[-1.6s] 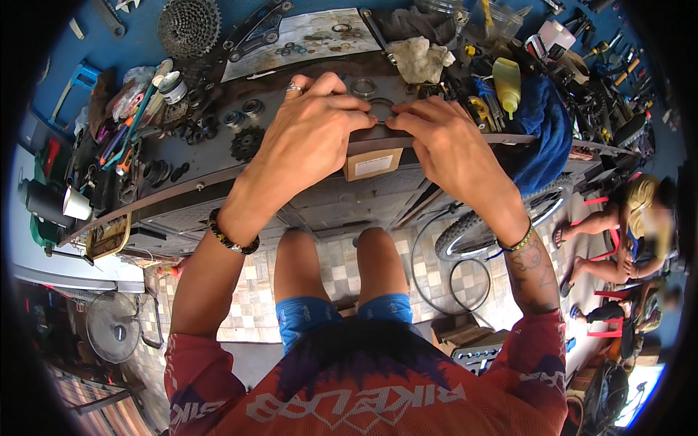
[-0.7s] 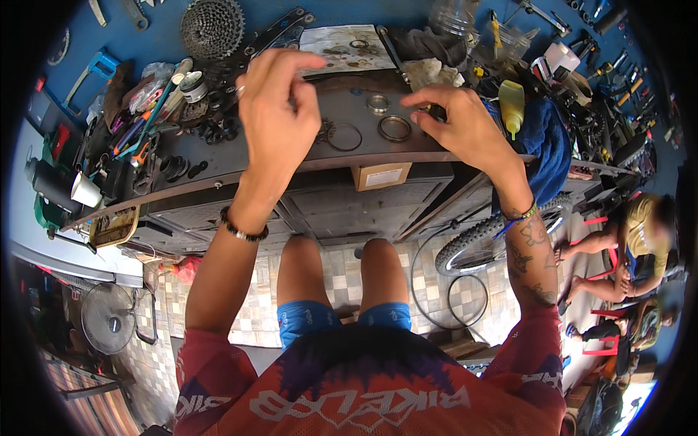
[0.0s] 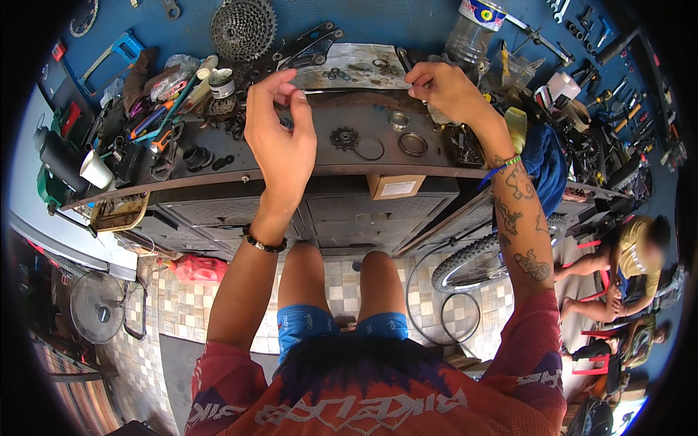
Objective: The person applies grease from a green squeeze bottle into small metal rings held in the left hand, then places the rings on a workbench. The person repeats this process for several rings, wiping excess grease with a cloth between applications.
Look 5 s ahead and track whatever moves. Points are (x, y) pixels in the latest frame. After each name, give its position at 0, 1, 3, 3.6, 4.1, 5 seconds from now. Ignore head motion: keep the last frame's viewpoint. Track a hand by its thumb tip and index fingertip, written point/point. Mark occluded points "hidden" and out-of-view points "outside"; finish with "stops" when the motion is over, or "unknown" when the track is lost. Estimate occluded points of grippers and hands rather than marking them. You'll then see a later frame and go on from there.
small thin seal ring: hidden (378, 64) (380, 75) (387, 100) (400, 114) (398, 119)
left hand: (301, 96)/(299, 79) (313, 105)/(318, 90) (319, 107)/(324, 92) (372, 86)/(377, 97) (369, 107)/(377, 105) (366, 120)/(386, 115)
right hand: (409, 91)/(410, 80) (381, 70)/(381, 58) (380, 79)/(385, 72) (387, 116)/(387, 94) (404, 125)/(407, 105) (425, 119)/(411, 107)

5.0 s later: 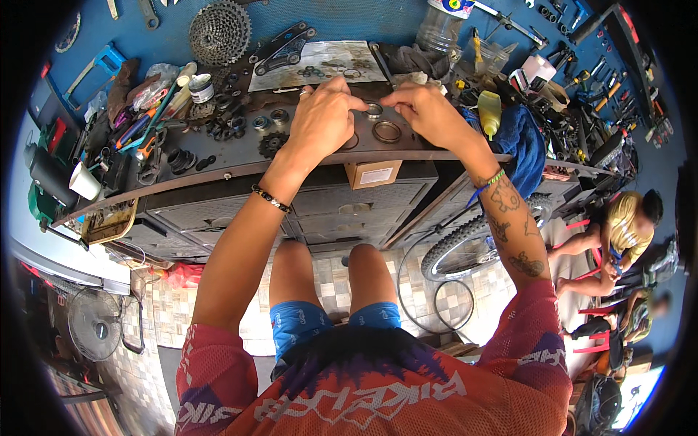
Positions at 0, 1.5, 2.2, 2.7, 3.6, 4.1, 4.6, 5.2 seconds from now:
left hand: (342, 113)/(361, 107) (340, 113)/(363, 111) (341, 116)/(365, 115) (278, 68)/(284, 53) (200, 280)/(203, 272) (228, 283)/(233, 276) (250, 279)/(254, 272) (259, 280)/(263, 274)
right hand: (399, 108)/(385, 97) (395, 121)/(380, 113) (395, 119)/(380, 113) (376, 105)/(371, 89) (403, 55)/(403, 48) (441, 61)/(454, 58) (391, 141)/(379, 112) (424, 125)/(409, 121)

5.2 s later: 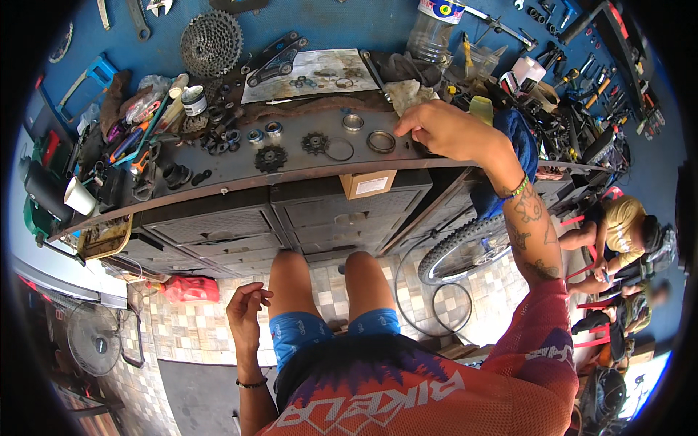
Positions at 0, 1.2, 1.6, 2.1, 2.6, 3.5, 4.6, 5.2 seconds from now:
green squeeze bottle: (481, 109) (481, 109) (481, 109) (481, 109) (481, 109) (466, 87) hidden (424, 324)
large metal bearing ring: (381, 142) (379, 131) (388, 128) (420, 264) (437, 322) hidden hidden hidden
left hand: (258, 293)/(262, 286) (261, 300)/(266, 295) (270, 294)/(274, 289) (380, 232)/(386, 224) (471, 97)/(464, 90) (460, 56)/(458, 63) (289, 244)/(302, 244) (421, 281)/(417, 291)
right hand: (418, 134)/(403, 130) (378, 140)/(379, 124) (407, 122)/(396, 127) (424, 275)/(422, 271) (433, 328)/(431, 325) (439, 332)/(435, 330) (352, 175)/(360, 165) (423, 312)/(429, 297)

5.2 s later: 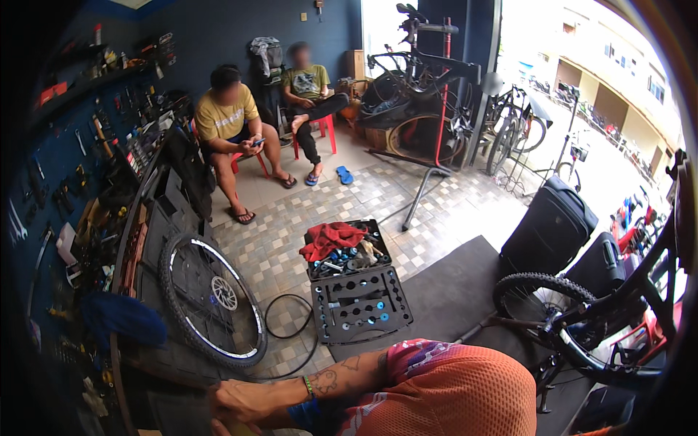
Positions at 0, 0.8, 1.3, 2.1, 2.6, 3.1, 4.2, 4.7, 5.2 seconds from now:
green squeeze bottle: (238, 427) (253, 422) (249, 425) (239, 435) outside outside hidden hidden hidden
large metal bearing ring: hidden hidden hidden hidden hidden outside outside outside (184, 435)
left hand: (212, 421)/(227, 417) (222, 409)/(242, 411) (219, 411)/(239, 411) (215, 408)/(238, 411) (208, 428)/(223, 422) outside unknown
right hand: (235, 421)/(223, 414) (244, 406)/(245, 402) (240, 411)/(237, 408) (237, 418)/(236, 414) (224, 424)/(220, 423) outside outside/(117, 434) (181, 432)/outside (168, 410)/outside

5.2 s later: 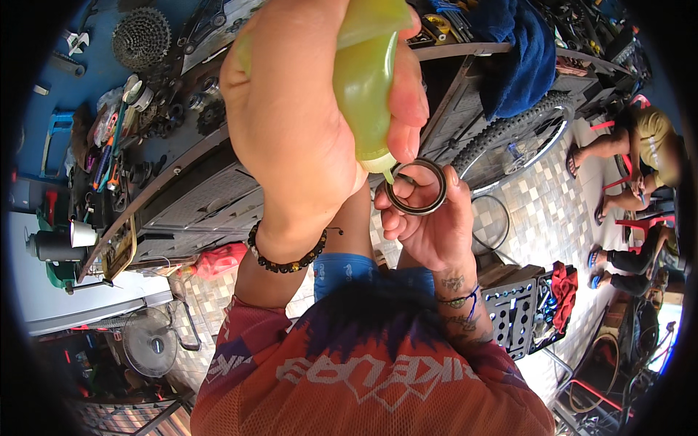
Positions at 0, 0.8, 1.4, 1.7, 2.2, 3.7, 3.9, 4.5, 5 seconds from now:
green squeeze bottle: (365, 82) (373, 95) (378, 95) (374, 97) (368, 100) (337, 114) (331, 113) (308, 104) (312, 106)
large metal bearing ring: (416, 186) (416, 183) (415, 181) (413, 181) (410, 180) (405, 184) (403, 182) (398, 183) (397, 185)
left hand: outside/(388, 28) outside/(396, 44) outside/(393, 44) outside/(388, 43) outside/(381, 46) outside/(362, 54) (274, 1)/(358, 59) (260, 12)/(333, 49) (286, 18)/(338, 64)
right hand: (459, 163)/(382, 159) (459, 161)/(385, 157) (457, 162)/(389, 156) (458, 164)/(389, 157) (451, 165)/(387, 155) (444, 183)/(394, 152) (443, 181)/(391, 147) (429, 191)/(394, 144) (414, 204)/(403, 148)

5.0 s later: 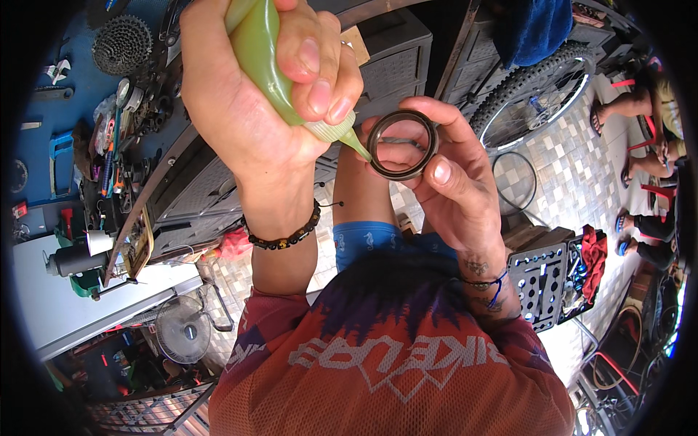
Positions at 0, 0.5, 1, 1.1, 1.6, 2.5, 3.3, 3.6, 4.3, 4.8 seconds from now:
green squeeze bottle: (267, 63) (267, 67) (262, 69) (260, 70) (260, 72) (259, 74) (261, 80) (260, 81) stops
left hand: outside/(281, 6) outside/(282, 8) outside/(278, 12) outside/(274, 12) outside/(276, 13) outside/(276, 21) outside/(281, 27) outside/(279, 27) (207, 0)/(279, 31) (208, 3)/(283, 37)
right hand: (425, 166)/(406, 99) (416, 172)/(412, 99) (406, 182)/(416, 103) (404, 184)/(416, 104) (397, 187)/(419, 107) (392, 193)/(424, 111) (387, 199)/(426, 118) (389, 199)/(427, 117) (384, 199)/(435, 122) (377, 199)/(442, 134)

